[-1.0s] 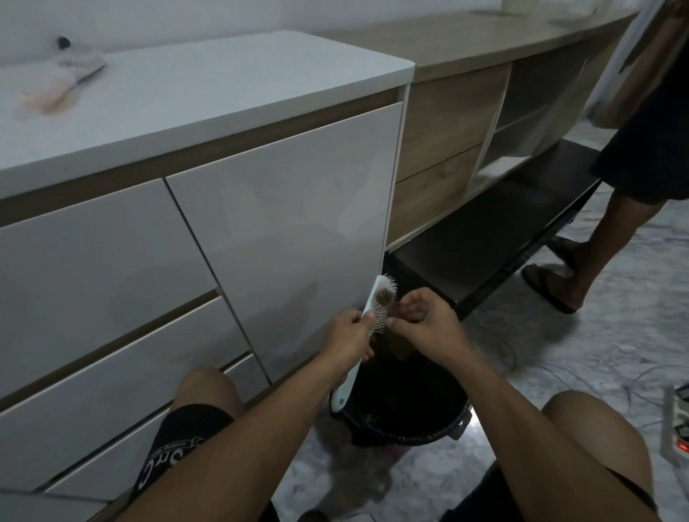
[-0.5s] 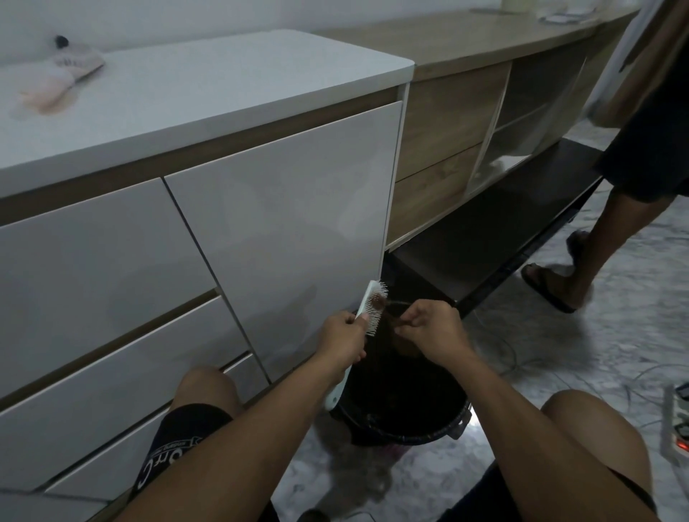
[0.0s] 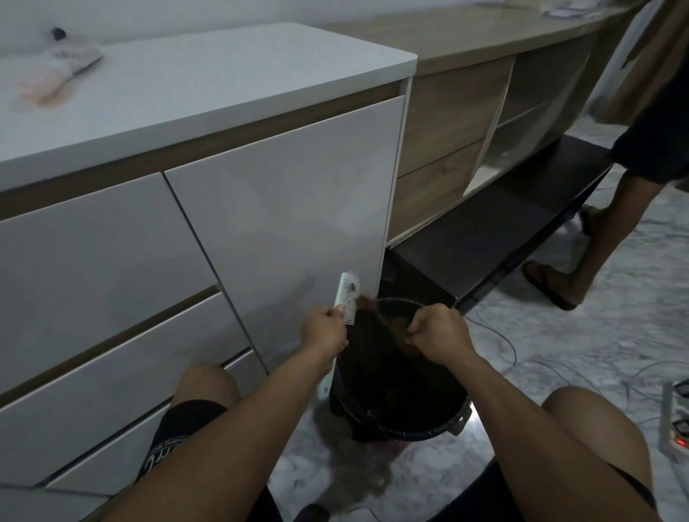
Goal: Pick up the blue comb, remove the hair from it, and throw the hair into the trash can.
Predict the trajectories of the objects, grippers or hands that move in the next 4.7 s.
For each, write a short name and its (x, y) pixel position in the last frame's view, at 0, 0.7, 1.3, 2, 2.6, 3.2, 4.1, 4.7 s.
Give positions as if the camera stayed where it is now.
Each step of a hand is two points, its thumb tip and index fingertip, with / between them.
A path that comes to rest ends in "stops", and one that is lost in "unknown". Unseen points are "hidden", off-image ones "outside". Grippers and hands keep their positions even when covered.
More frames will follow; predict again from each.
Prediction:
light blue comb: (339, 328) (365, 336) (372, 334) (372, 329) (355, 341) (357, 338) (356, 329) (365, 332)
clump of brown hair: (390, 321) (396, 338) (395, 348) (394, 343) (394, 347) (378, 359) (382, 370) hidden
left hand: (339, 304)/(344, 320) (370, 319)/(371, 333) (378, 325)/(372, 343) (379, 318)/(371, 336) (359, 321)/(358, 339) (362, 321)/(362, 338) (362, 315)/(361, 333) (362, 348)/(377, 332)
right hand: (410, 337)/(407, 338) (388, 319)/(395, 309) (399, 317)/(396, 309) (398, 313)/(399, 301) (404, 310)/(401, 309) (389, 323)/(402, 311) (394, 327)/(382, 331) (379, 309)/(378, 323)

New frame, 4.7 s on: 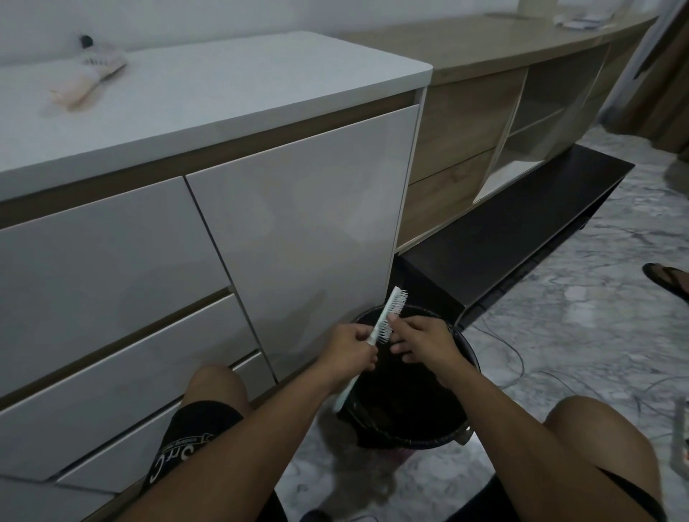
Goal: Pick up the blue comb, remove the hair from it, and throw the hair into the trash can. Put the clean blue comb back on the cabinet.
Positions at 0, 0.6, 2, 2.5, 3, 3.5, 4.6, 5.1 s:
light blue comb: (375, 338) (375, 347) (378, 357) (376, 357) (376, 348) (386, 272) (173, 46) (149, 70)
left hand: (371, 353)/(387, 338) (371, 357)/(385, 343) (376, 358)/(391, 353) (370, 362)/(386, 361) (374, 348)/(383, 333) (380, 302)/(372, 281) (186, 85)/(181, 73) (131, 77)/(150, 83)
right hand: (389, 315)/(388, 329) (410, 309)/(411, 299) (442, 300)/(432, 306) (441, 301)/(439, 305) (411, 299)/(422, 295) (402, 221)/(415, 192) (170, 7)/outside (133, 49)/(156, 58)

